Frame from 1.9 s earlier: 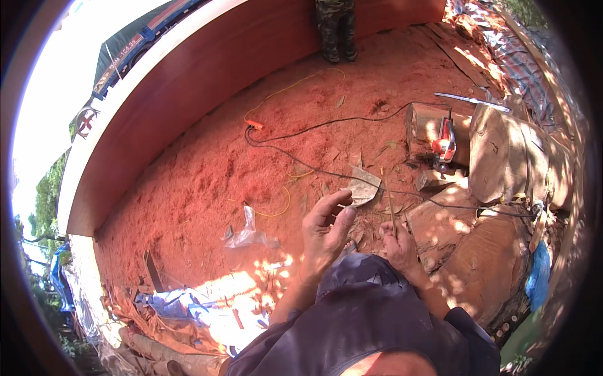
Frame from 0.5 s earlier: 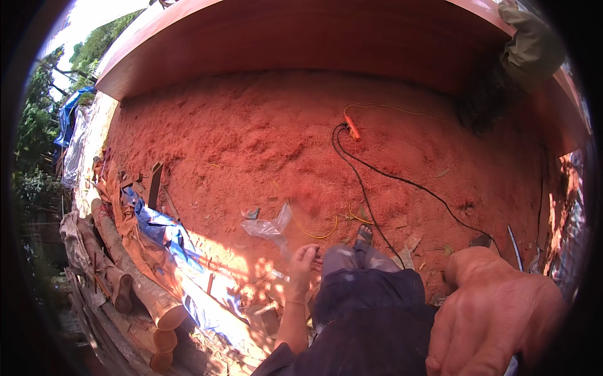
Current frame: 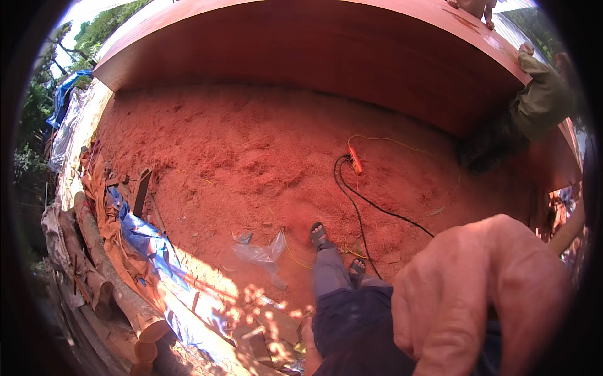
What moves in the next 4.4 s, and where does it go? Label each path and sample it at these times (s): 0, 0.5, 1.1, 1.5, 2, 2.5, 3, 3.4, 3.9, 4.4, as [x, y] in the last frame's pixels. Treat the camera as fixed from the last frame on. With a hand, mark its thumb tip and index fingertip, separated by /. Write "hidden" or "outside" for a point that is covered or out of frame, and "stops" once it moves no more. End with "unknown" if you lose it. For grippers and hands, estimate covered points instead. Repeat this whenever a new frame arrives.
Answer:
flat bamboo spatula stick: [565, 235] outside [397, 182] [385, 152] [338, 106] [294, 71] [217, 37] [175, 40] [157, 37] [156, 29]
left hand: [304, 317]/[309, 319] [244, 247]/[250, 250] [162, 30]/[202, 8] outside outside [195, 5]/[196, 2] [206, 93]/[206, 100] [205, 124]/[209, 126] [145, 94]/[146, 97] [136, 67]/[137, 68]

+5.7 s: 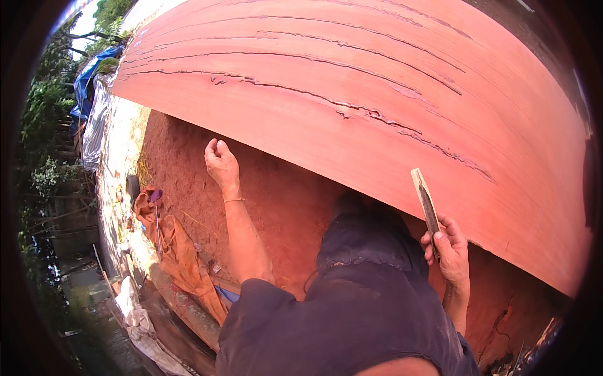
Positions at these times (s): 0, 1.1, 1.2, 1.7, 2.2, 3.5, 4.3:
flat bamboo spatula stick: [427, 205] [241, 106] [235, 101] [238, 88] [238, 89] [224, 93] [240, 96]
left hand: [220, 141]/[214, 140] [179, 96]/[179, 93] stops
right hand: [437, 230]/[431, 215] [247, 121]/[250, 111] [242, 114]/[243, 103] [248, 98]/[249, 89] [248, 99]/[247, 90] [234, 106]/[230, 95] [248, 111]/[249, 101]

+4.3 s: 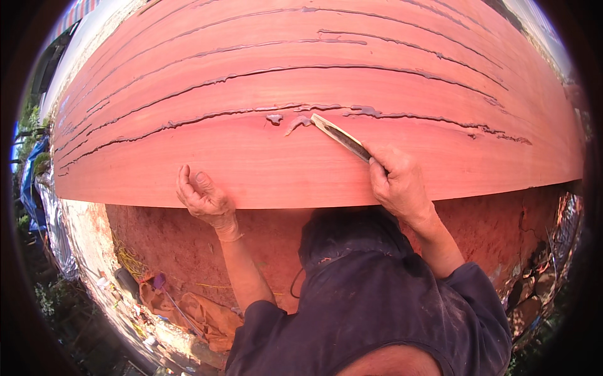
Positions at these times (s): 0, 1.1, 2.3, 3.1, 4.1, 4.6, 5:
flat bamboo spatula stick: [344, 139] [300, 161] [514, 137] [512, 126] [516, 133] [516, 126] [398, 157]
left hand: [198, 172]/[185, 167] [195, 175]/[185, 168] [284, 173]/[260, 167] [279, 176]/[254, 171] [289, 170]/[264, 166] [315, 169]/[289, 166] [285, 187]/[257, 181]
right hand: [379, 160]/[370, 144] [338, 174]/[321, 159] [522, 155]/[515, 146] [522, 144]/[519, 138] [525, 153]/[521, 145] [527, 146]/[520, 135] [432, 164]/[410, 152]

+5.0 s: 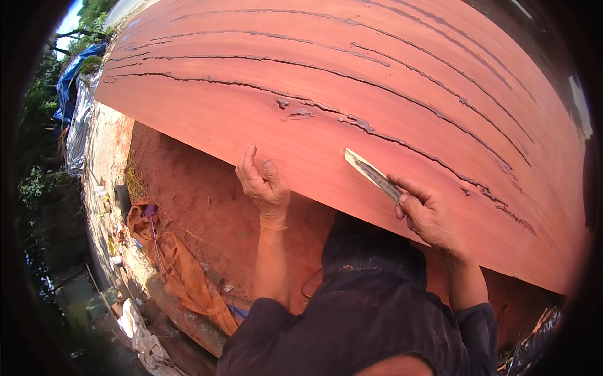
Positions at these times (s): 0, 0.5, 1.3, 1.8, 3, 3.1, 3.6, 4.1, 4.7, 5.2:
flat bamboo spatula stick: [375, 176] [350, 124] [343, 129] [322, 131] [321, 116] [321, 115] [315, 110] [308, 106] [316, 123] [317, 107]
left hand: [267, 159]/[250, 146] [246, 139]/[234, 128] stops
right hand: [404, 195]/[391, 177] [384, 134]/[366, 128] [378, 139]/[361, 128] [355, 136]/[340, 128] [351, 124]/[337, 116] [351, 124]/[337, 117] [346, 115]/[330, 107] [337, 110]/[324, 104] [348, 134]/[331, 123] [353, 126]/[333, 112]

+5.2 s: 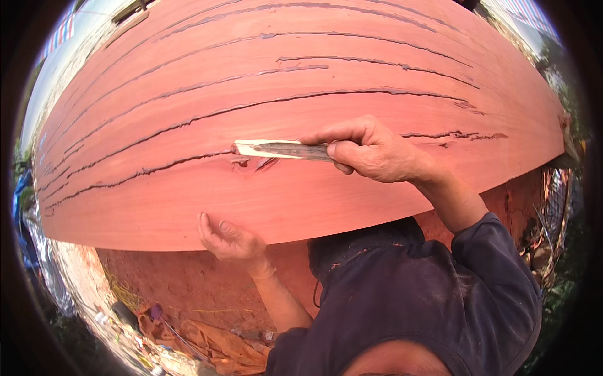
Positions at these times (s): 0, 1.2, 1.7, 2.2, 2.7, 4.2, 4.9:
flat bamboo spatula stick: [286, 149] [484, 130] [487, 135] [489, 128] [482, 132] [495, 129] [489, 142]
left hand: [221, 222]/[205, 217] [198, 225]/[185, 219] [189, 223]/[177, 218] [193, 221]/[182, 215] [192, 219]/[183, 214] [195, 216]/[184, 214] [188, 213]/[172, 213]
right hand: [335, 152]/[305, 147] [493, 151]/[487, 145] [493, 157]/[492, 149] [496, 149]/[494, 141] [485, 154]/[484, 144] [501, 148]/[499, 140] [492, 160]/[492, 151]

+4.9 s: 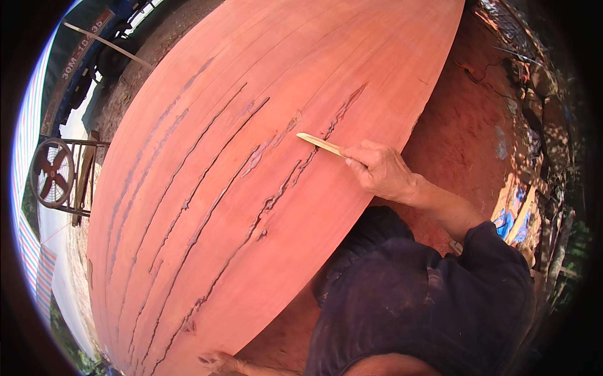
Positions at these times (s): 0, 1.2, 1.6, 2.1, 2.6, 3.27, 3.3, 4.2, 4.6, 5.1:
flat bamboo spatula stick: [326, 146] [355, 108] [356, 166] [312, 196] [294, 207] [246, 261] [243, 262] [183, 306] [190, 305] [205, 307]
right hand: [350, 160]/[342, 148] [378, 127]/[365, 117] [386, 170]/[365, 166] [332, 185]/[325, 187] [314, 194]/[309, 196] [257, 254]/[250, 254] [251, 255]/[246, 255] [190, 291]/[183, 300] [199, 289]/[188, 300] [227, 301]/[207, 307]

